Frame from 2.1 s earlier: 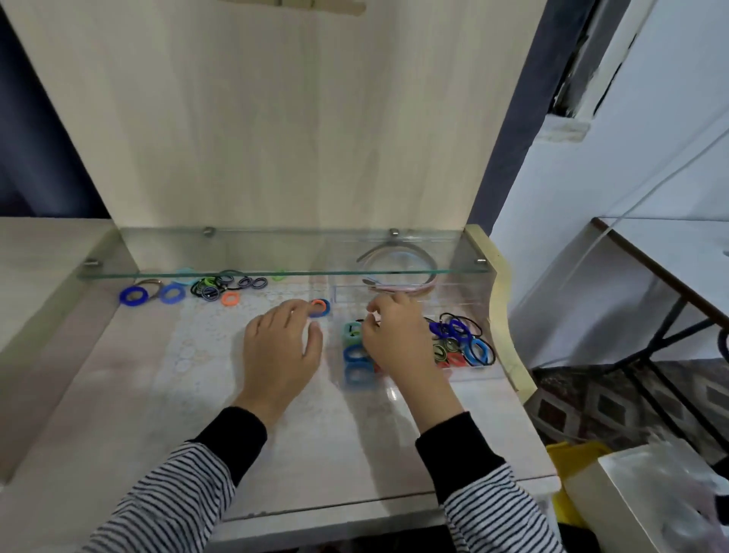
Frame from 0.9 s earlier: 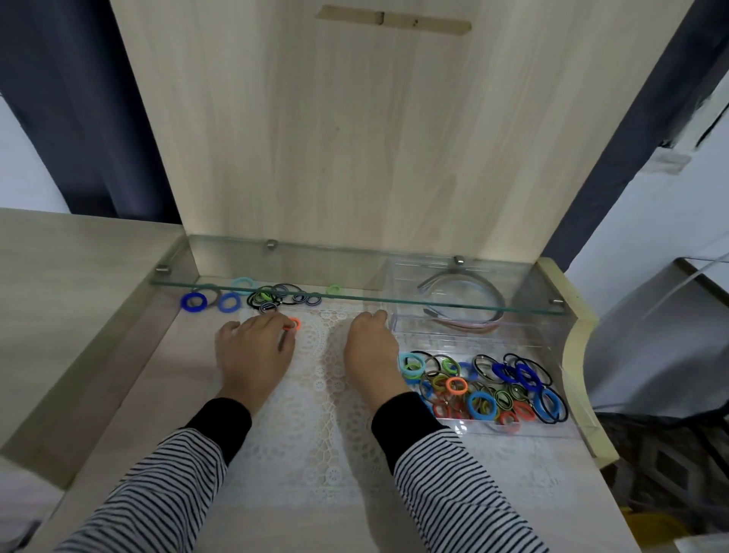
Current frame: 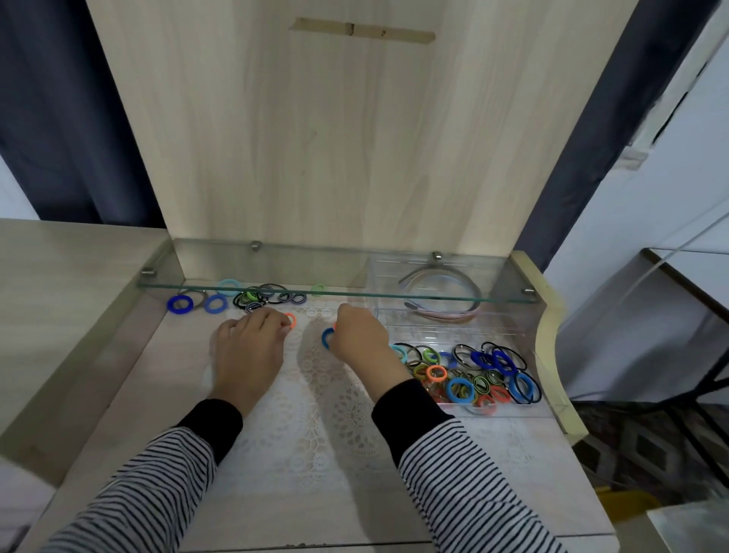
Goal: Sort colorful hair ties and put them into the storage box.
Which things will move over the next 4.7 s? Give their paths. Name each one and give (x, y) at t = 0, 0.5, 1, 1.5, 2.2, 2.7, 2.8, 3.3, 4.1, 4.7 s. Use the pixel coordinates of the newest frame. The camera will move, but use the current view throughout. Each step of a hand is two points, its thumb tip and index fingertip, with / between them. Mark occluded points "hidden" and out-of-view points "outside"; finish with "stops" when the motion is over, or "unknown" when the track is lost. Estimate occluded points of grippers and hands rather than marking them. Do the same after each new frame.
orange hair tie: (288, 322) (410, 364) (416, 387) stops
small orange hair tie: hidden (419, 338) (440, 348) stops
thick blue hair tie: (330, 339) (330, 339) (330, 339) (330, 339) (330, 336) (329, 335) (328, 338) (422, 347) (475, 350) (484, 351)
small gray hair tie: (254, 307) (254, 307) (254, 307) (254, 307) (254, 313) (273, 327) (281, 332) (400, 344) (442, 373) (442, 373)
left hand: (283, 325)/(281, 325) (403, 367)/(403, 366) (406, 364)/(414, 357) (274, 347)/(266, 322) (261, 324)/(251, 318) (266, 332)/(261, 333) (274, 339)/(269, 339) (395, 351)/(390, 351) (393, 351)/(397, 349) (261, 339)/(255, 321)
right hand: (342, 329)/(345, 318) (427, 342)/(420, 340) (465, 341)/(456, 336) (354, 342)/(351, 336) (346, 353)/(336, 330) (343, 353)/(330, 330) (344, 351)/(332, 332) (436, 352)/(426, 350) (470, 343)/(463, 329) (315, 355)/(314, 342)

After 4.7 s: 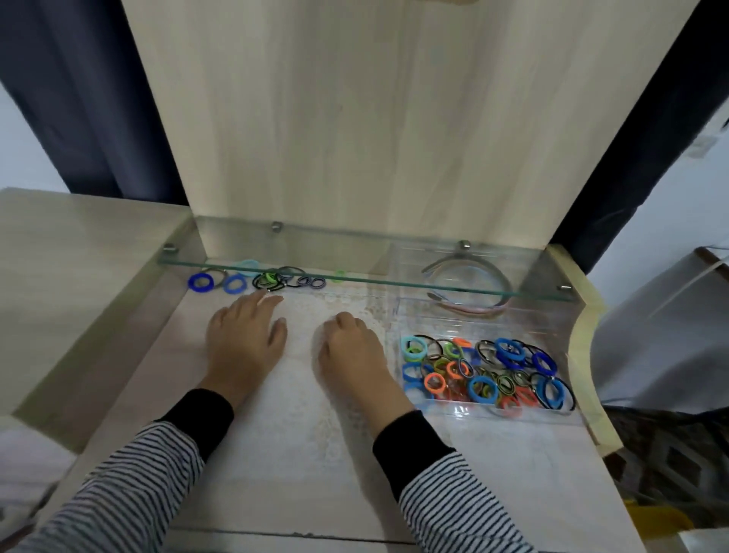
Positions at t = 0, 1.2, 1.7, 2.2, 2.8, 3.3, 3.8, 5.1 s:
small gray hair tie: (303, 280) (301, 297) (335, 319) (469, 358) hidden hidden hidden hidden
small gray hair tie: (318, 283) (325, 304) (360, 339) (516, 372) (518, 383) (521, 393) stops
left hand: (277, 322)/(272, 303) (300, 304)/(297, 305) (330, 327)/(327, 325) (470, 364)/(467, 358) (434, 335)/(442, 334) (294, 328)/(283, 298) (260, 305)/(234, 284) (237, 310)/(235, 309)
right hand: (331, 342)/(331, 328) (335, 305)/(333, 294) (366, 361)/(367, 355) (525, 362)/(523, 363) (490, 359)/(485, 355) (340, 357)/(343, 344) (326, 309)/(339, 288) (319, 325)/(323, 319)

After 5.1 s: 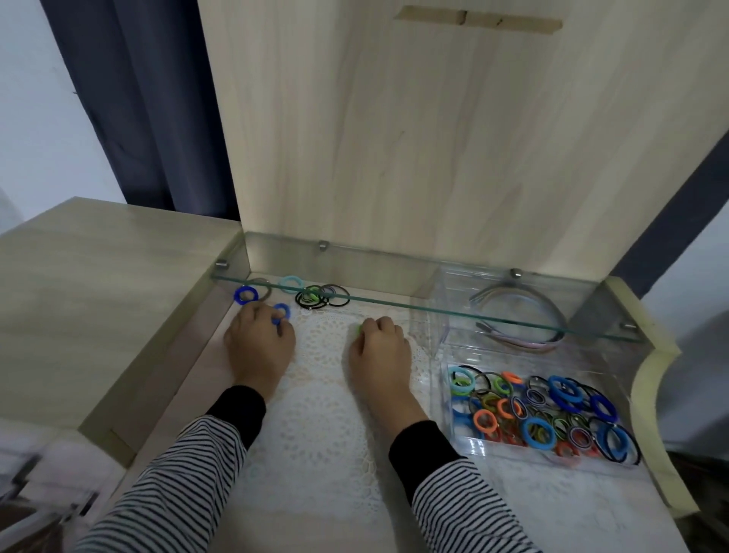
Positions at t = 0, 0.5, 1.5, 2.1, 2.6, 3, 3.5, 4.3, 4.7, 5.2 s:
periwinkle blue hair tie: (280, 314) (320, 330) (473, 379) stops
lime green hair tie: hidden (371, 368) (582, 425) (583, 432) stops
dark blue hair tie: (246, 295) (246, 295) (246, 295) (246, 295) (246, 295) (246, 295) (260, 302) (291, 314) (343, 327) (479, 386)
thin black hair tie: (335, 295) (335, 295) (335, 295) (335, 295) (335, 295) (335, 295) (339, 295) (355, 339) (377, 346) (532, 382)
left hand: (280, 327)/(278, 326) (313, 349)/(306, 343) (472, 382)/(472, 369) (348, 364)/(347, 337) (303, 344)/(272, 316) (300, 323)/(264, 296) (280, 325)/(266, 305) (284, 328)/(285, 314) (338, 339)/(343, 326) (469, 395)/(481, 389)
right hand: (362, 348)/(366, 342) (373, 400)/(376, 386) (598, 426)/(586, 432) (426, 386)/(421, 364) (365, 357)/(361, 342) (362, 326)/(355, 300) (347, 313)/(343, 301) (367, 363)/(363, 353) (398, 360)/(392, 348) (565, 400)/(558, 400)

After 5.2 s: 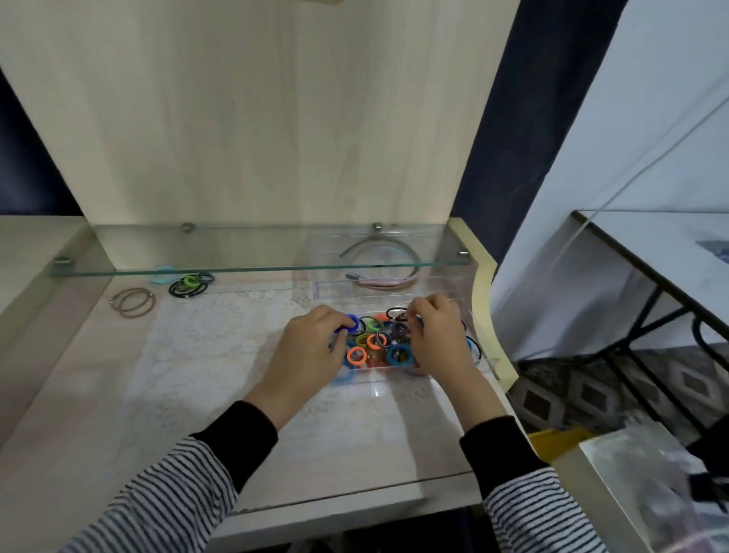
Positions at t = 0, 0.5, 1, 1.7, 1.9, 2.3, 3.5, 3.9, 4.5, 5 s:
thin brown hair tie: (137, 303) (137, 303) (137, 303) (130, 296) (132, 295) (136, 296) (226, 320) (267, 317) (358, 326) hidden
small gray hair tie: (206, 278) (206, 278) (206, 278) (206, 278) (206, 278) (208, 277) (253, 346) (284, 325) (407, 309) hidden
left hand: (340, 334)/(350, 326) (320, 326)/(328, 318) (200, 340)/(190, 315) (137, 305)/(138, 301) (143, 306)/(142, 304) (155, 309)/(149, 307) (224, 329)/(221, 331) (264, 326)/(261, 327) (352, 336)/(350, 337) (372, 348)/(369, 328)
right hand: (418, 320)/(414, 321) (405, 319)/(397, 308) (257, 341)/(248, 320) (220, 297)/(215, 297) (213, 281)/(204, 280) (209, 281)/(205, 281) (259, 348)/(253, 345) (294, 329)/(286, 324) (415, 316)/(412, 313) (437, 328)/(433, 311)

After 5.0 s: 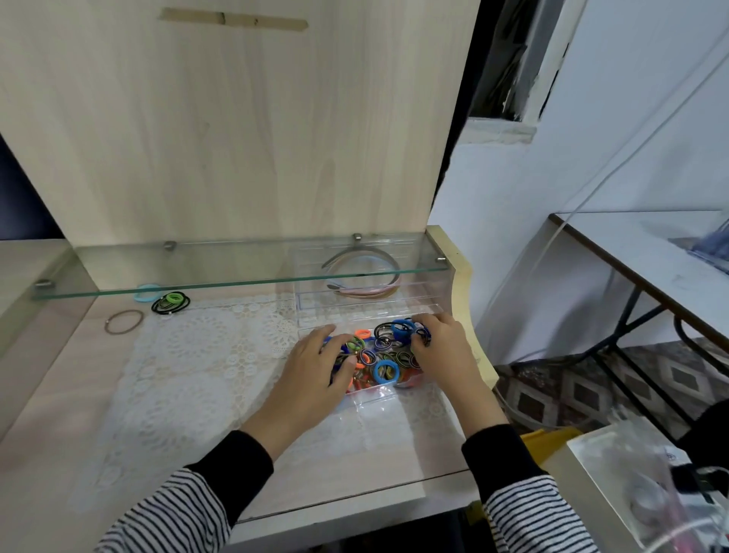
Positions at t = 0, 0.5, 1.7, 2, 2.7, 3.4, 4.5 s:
thin brown hair tie: (124, 322) (124, 322) (124, 322) (127, 322) (136, 330) (132, 342) (346, 336)
lime green hair tie: (174, 299) (174, 299) (174, 299) (174, 298) (185, 304) (209, 348) (409, 342)
left hand: (352, 355)/(351, 336) (341, 338)/(345, 324) (128, 341)/(118, 334) (119, 335)/(118, 326) (114, 342)/(117, 339) (117, 329)/(124, 329) (343, 332)/(345, 327)
right hand: (417, 333)/(413, 316) (408, 327)/(407, 312) (191, 324)/(193, 317) (169, 303)/(176, 298) (184, 309)/(187, 306) (221, 378)/(216, 363) (400, 337)/(396, 337)

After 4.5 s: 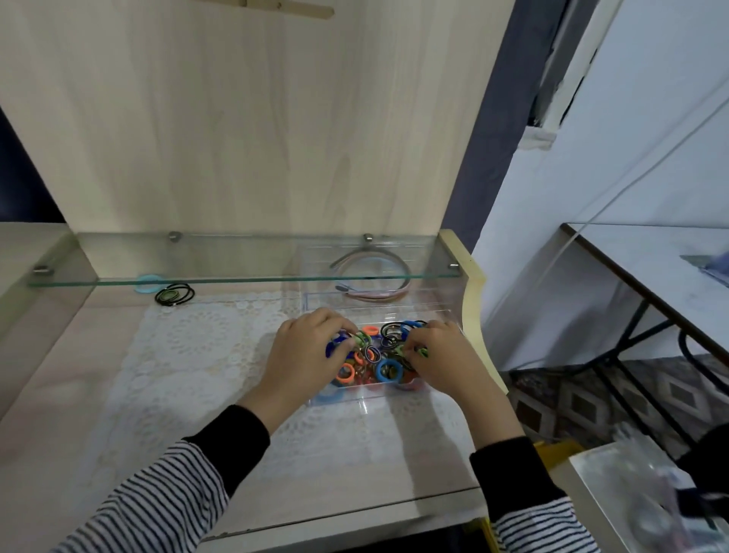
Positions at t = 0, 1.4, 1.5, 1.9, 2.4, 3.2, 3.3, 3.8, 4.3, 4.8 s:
light turquoise hair tie: (149, 284) (149, 284) (149, 284) (145, 287) (151, 299) (156, 317) (158, 325) (257, 336) (359, 338) (353, 343)
thin black hair tie: (173, 296) (173, 296) (173, 296) (175, 297) (186, 281) (213, 322) (210, 336) (280, 342) (395, 332) (398, 331)
left hand: (351, 336)/(353, 332) (155, 312)/(143, 292) (145, 310)/(144, 300) (141, 309)/(136, 297) (141, 309)/(144, 305) (141, 329)/(147, 330) (146, 340)/(150, 340) (246, 350)/(244, 349) (350, 347)/(350, 345) (335, 347)/(342, 341)
right hand: (409, 345)/(405, 344) (205, 312)/(194, 296) (199, 308)/(187, 294) (195, 305)/(191, 300) (206, 290)/(203, 292) (226, 337)/(222, 331) (225, 352)/(221, 346) (297, 349)/(296, 346) (402, 350)/(398, 340) (402, 338)/(396, 332)

